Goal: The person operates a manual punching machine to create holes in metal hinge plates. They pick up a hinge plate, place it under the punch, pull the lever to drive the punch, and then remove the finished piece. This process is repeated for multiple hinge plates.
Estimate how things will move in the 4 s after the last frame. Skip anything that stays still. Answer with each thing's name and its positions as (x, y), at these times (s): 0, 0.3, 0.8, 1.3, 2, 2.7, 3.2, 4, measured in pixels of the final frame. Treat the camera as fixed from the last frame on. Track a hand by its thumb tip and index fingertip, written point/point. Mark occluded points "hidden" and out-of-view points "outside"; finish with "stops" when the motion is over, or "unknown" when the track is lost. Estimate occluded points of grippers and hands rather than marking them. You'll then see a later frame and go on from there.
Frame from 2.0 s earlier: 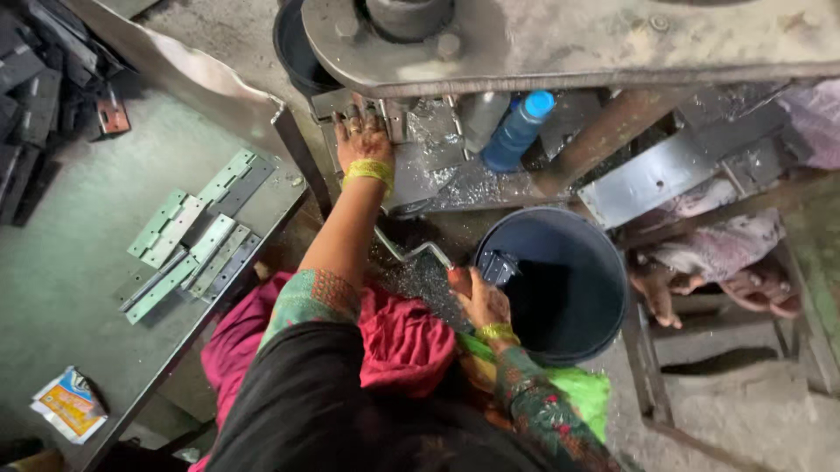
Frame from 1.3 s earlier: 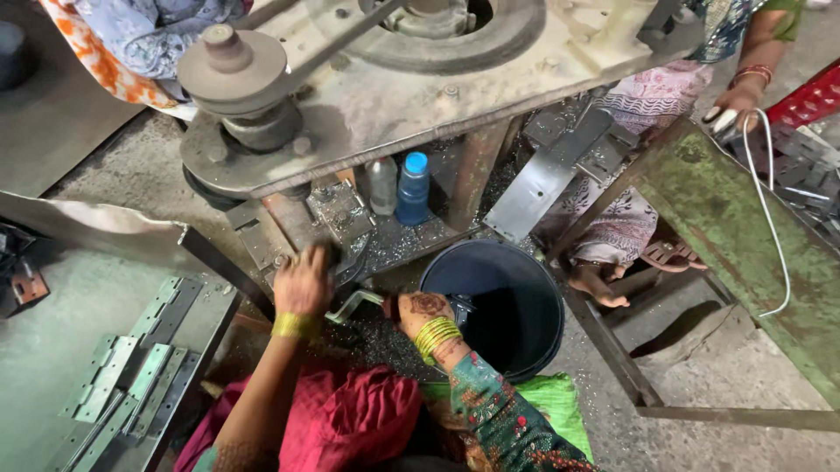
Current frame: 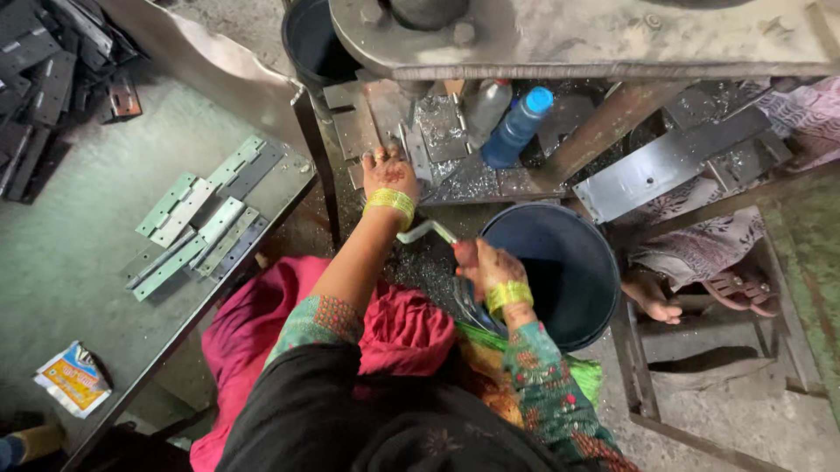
steel hinge plate: (408, 153) (403, 147) (399, 139) (397, 126) (387, 107) stops
steel hinge plate: (176, 210) (176, 210) (176, 210) (176, 210) (176, 210) (174, 204) (189, 188) (408, 159)
left hand: (418, 182)/(402, 161) (407, 168)/(401, 168) (401, 163)/(396, 166) (397, 153)/(396, 163) (381, 125)/(378, 133) (204, 214)/(169, 198) (191, 195)/(189, 191) (424, 190)/(408, 167)
right hand: (454, 283)/(474, 252) (455, 280)/(474, 252) (457, 276)/(478, 248) (456, 285)/(476, 257) (455, 284)/(476, 261) (471, 242)/(484, 221) (464, 255)/(479, 229) (460, 268)/(474, 248)

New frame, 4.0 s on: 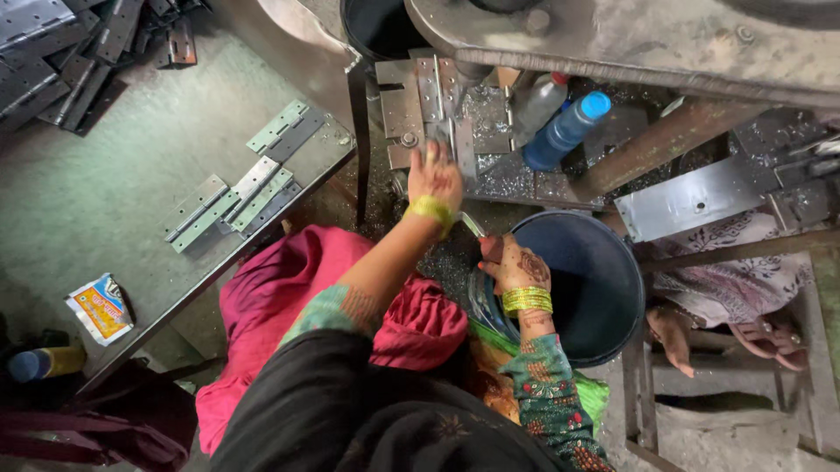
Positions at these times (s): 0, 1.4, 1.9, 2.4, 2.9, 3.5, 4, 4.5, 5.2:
steel hinge plate: (449, 147) (441, 104) (433, 96) (438, 99) (446, 152) (448, 162) (440, 138) (448, 136) (444, 122)
left hand: (459, 181)/(446, 155) (444, 134)/(440, 126) (435, 131)/(430, 121) (429, 137)/(426, 129) (429, 179)/(436, 159) (447, 173)/(442, 164) (440, 155)/(434, 150) (443, 169)/(439, 161) (448, 158)/(438, 161)
right hand: (483, 264)/(500, 246) (474, 271)/(501, 255) (468, 277)/(497, 260) (465, 276)/(489, 268) (471, 263)/(494, 246) (471, 268)/(495, 254) (468, 273)/(495, 260) (472, 270)/(497, 258) (471, 278)/(495, 264)

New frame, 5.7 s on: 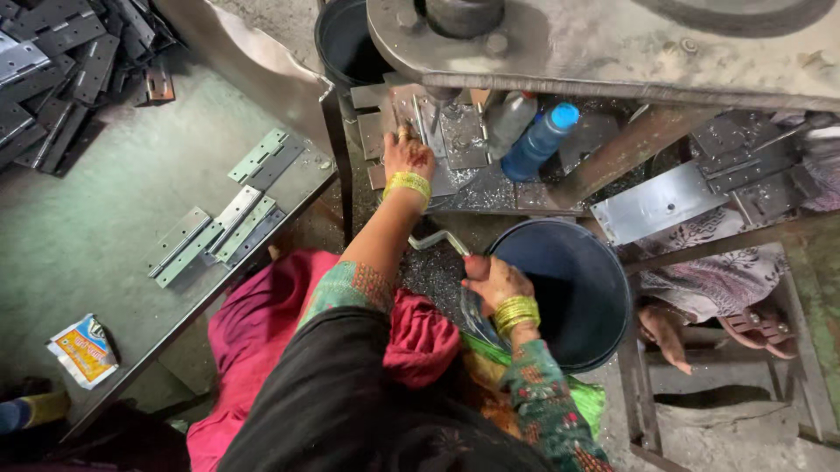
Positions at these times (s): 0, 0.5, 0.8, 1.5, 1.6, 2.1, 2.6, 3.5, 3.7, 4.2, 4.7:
steel hinge plate: (243, 222) (243, 222) (243, 222) (241, 211) (242, 204) (421, 163) (425, 151) (428, 162) (423, 161) (410, 163) (417, 161)
left hand: (419, 150)/(413, 157) (407, 134)/(400, 133) (413, 152)/(411, 149) (257, 223)/(238, 199) (255, 223)/(240, 193) (407, 162)/(409, 139) (420, 181)/(406, 159) (438, 201)/(440, 169) (412, 163)/(422, 143) (403, 189)/(414, 160) (417, 195)/(427, 162)
right hand: (459, 287)/(484, 272) (460, 293)/(485, 278) (464, 286)/(488, 273) (474, 282)/(494, 265) (474, 282)/(494, 265) (465, 284)/(489, 271) (468, 286)/(491, 273) (472, 263)/(492, 246) (470, 265)/(480, 252) (469, 269)/(485, 257) (465, 276)/(487, 267)

